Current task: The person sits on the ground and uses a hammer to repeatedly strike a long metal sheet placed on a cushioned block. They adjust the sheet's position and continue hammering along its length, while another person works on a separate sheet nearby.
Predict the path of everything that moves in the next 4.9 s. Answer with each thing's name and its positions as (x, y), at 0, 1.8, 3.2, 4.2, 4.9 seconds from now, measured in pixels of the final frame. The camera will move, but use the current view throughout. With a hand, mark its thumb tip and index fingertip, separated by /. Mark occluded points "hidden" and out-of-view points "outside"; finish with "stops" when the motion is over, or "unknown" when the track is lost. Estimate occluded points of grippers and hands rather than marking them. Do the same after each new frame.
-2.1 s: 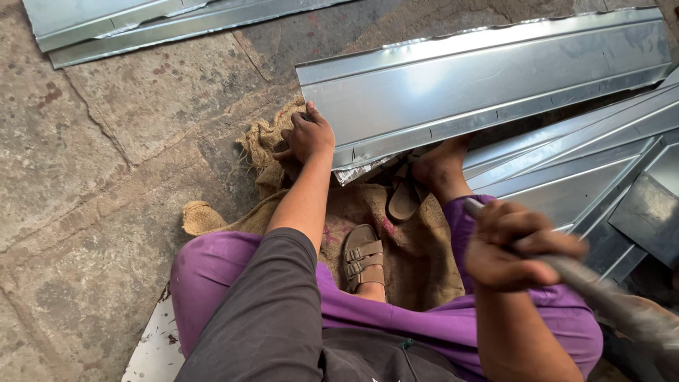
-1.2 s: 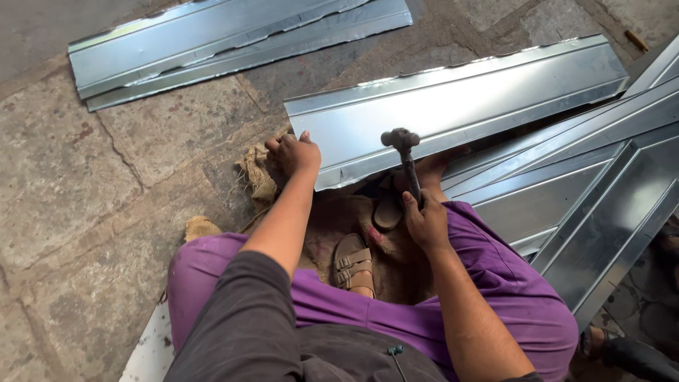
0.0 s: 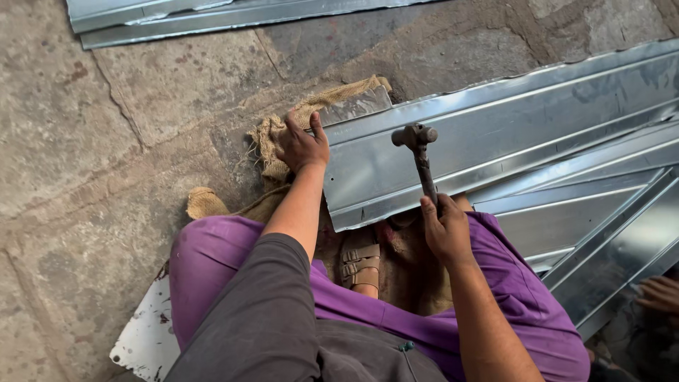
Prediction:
ball-peen hammer: (423, 168) (570, 132) (422, 116) (399, 141) (488, 206)
long ribbed metal sheet: (499, 133) (495, 150) (496, 139) (488, 151) (496, 142)
left hand: (315, 113)/(291, 113) (312, 121)/(306, 127) (315, 119)/(307, 126) (315, 119)/(303, 122) (344, 142)/(339, 155)
right hand: (424, 200)/(429, 204) (472, 167)/(465, 154) (409, 160)/(403, 166) (404, 164)/(402, 179) (477, 221)/(468, 235)

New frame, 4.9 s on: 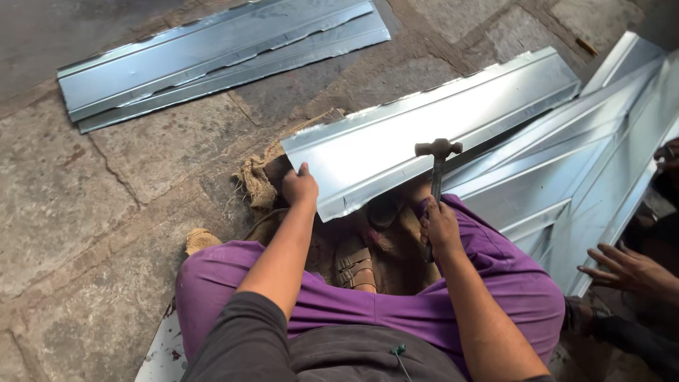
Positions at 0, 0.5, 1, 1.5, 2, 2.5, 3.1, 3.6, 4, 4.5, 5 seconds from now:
ball-peen hammer: (437, 180) (438, 185) (407, 183) (401, 180) (577, 200) (474, 129) (460, 109) (366, 165) (469, 204) (545, 190) (436, 165)
long ribbed metal sheet: (430, 129) (398, 116) (389, 120) (395, 100) (376, 104) (371, 104) (371, 103) (375, 107) (377, 98) (381, 104) (371, 109)
left hand: (305, 162)/(304, 175) (237, 144)/(240, 156) (245, 140)/(236, 156) (227, 154)/(217, 173) (225, 163)/(216, 184) (225, 162)/(217, 184) (223, 161)/(215, 182) (223, 160)/(215, 180) (224, 160)/(222, 184) (226, 158)/(217, 178) (225, 160)/(215, 180)
right hand: (432, 196)/(429, 210) (428, 197)/(426, 209) (404, 207)/(408, 224) (400, 206)/(408, 214) (476, 201)/(468, 193) (453, 162)/(438, 158) (421, 172)/(426, 156) (369, 191)/(373, 195) (403, 183)/(404, 173) (475, 185)/(470, 175) (398, 194)/(397, 196)

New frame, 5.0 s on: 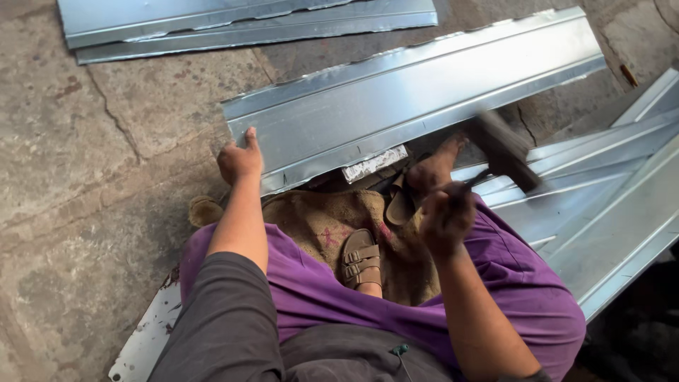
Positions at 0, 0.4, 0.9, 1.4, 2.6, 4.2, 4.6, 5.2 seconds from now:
ball-peen hammer: (483, 173) (403, 176) (412, 173) (382, 185) (381, 178) (425, 183) (672, 203) (608, 147)
long ribbed metal sheet: (414, 101) (409, 106) (409, 103) (411, 107) (383, 117) (371, 114) (370, 117) (379, 105)
left hand: (253, 130)/(238, 148) (252, 131)/(240, 150) (250, 134)/(240, 152) (250, 130)/(238, 150) (296, 153)/(279, 121) (304, 165)/(315, 142) (303, 164)/(314, 142) (298, 164)/(310, 140)
right hand: (436, 197)/(433, 198) (399, 206)/(398, 206) (399, 206)/(404, 207) (384, 208)/(394, 205) (382, 206)/(392, 203) (409, 193)/(405, 192) (578, 186)/(600, 169) (498, 166)/(481, 175)

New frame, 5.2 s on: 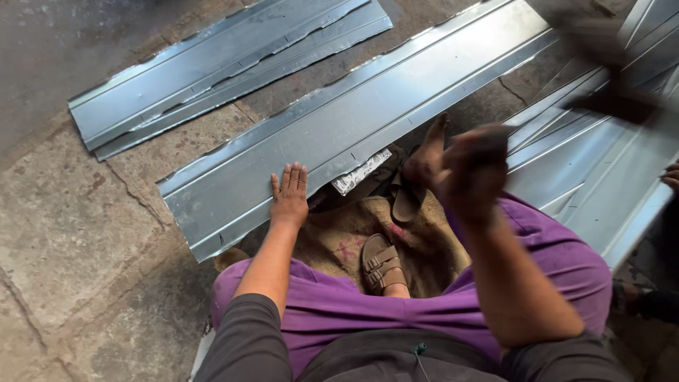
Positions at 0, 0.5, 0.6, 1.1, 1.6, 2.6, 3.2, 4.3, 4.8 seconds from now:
ball-peen hammer: (557, 101) (395, 146) (439, 112) (402, 153) (385, 179) (396, 176) (335, 204) (423, 170) (431, 164)
long ribbed metal sheet: (355, 119) (361, 120) (359, 120) (357, 124) (355, 124) (356, 125) (330, 145) (312, 153) (295, 156)
left hand: (297, 194)/(302, 169) (295, 193)/(298, 167) (294, 193)/(297, 168) (296, 193)/(298, 168) (296, 194)/(301, 168) (299, 195)/(304, 169) (237, 217)/(236, 185) (274, 194)/(277, 192) (258, 194)/(266, 190)
right hand: (464, 148)/(452, 160) (409, 184)/(414, 174) (428, 158)/(432, 154) (414, 188)/(417, 179) (400, 195)/(405, 192) (401, 210)/(405, 203) (368, 226)/(363, 209) (428, 188)/(439, 191) (431, 186)/(442, 193)

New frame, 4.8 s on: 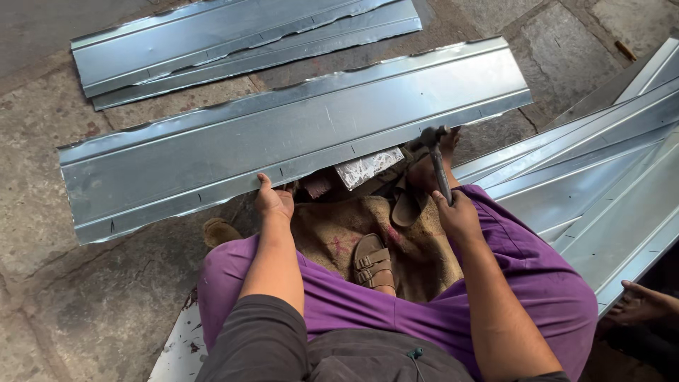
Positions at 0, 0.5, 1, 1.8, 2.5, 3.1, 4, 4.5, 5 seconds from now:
ball-peen hammer: (439, 170) (394, 168) (410, 152) (499, 113) (568, 127) (510, 135) (538, 250) (564, 252) (425, 200)
long ribbed metal sheet: (302, 138) (303, 137) (293, 142) (292, 142) (294, 141) (290, 144) (299, 142) (296, 146) (302, 143)
left hand: (258, 171)/(267, 168) (253, 176)/(264, 171) (238, 172)/(259, 183) (239, 175)/(257, 182) (240, 176)/(259, 184) (239, 178)/(258, 185) (237, 179)/(250, 182) stops
right hand: (435, 192)/(444, 200) (396, 198)/(407, 198) (423, 197)/(427, 189) (467, 174)/(462, 170) (477, 183)/(477, 178) (451, 179)/(448, 180) (451, 189)/(450, 189) (451, 189)/(456, 192) (408, 206)/(412, 205)

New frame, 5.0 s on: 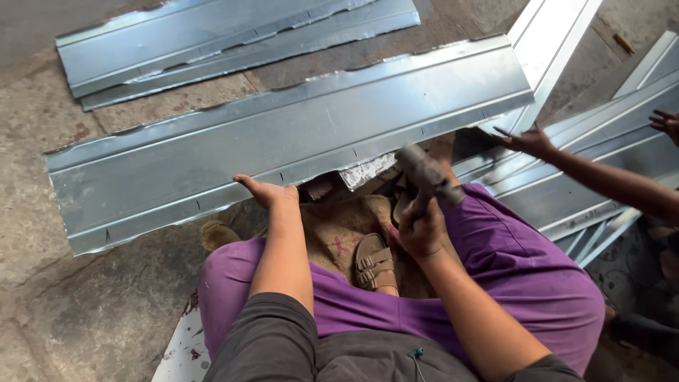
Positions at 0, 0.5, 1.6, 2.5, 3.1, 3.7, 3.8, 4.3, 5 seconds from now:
ball-peen hammer: (424, 196) (387, 182) (390, 161) (424, 114) (400, 156) (391, 175) (411, 144) (406, 194) (399, 177)
long ribbed metal sheet: (297, 140) (293, 138) (265, 136) (239, 157) (230, 166) (235, 163) (232, 159) (240, 157) (236, 155)
left hand: (233, 176)/(249, 180) (233, 176)/(248, 181) (230, 177)/(245, 178) (218, 174)/(242, 191) (218, 176)/(243, 186) (222, 172)/(245, 178) (222, 170)/(245, 178) (239, 167)/(252, 178) (241, 161)/(249, 170)
right hand: (407, 202)/(411, 202) (394, 212)/(400, 205) (396, 203)/(405, 193) (424, 180)/(434, 168) (410, 192)/(416, 181) (400, 204)/(404, 195) (418, 187)/(420, 181) (434, 179)/(437, 175) (401, 205)/(416, 193)

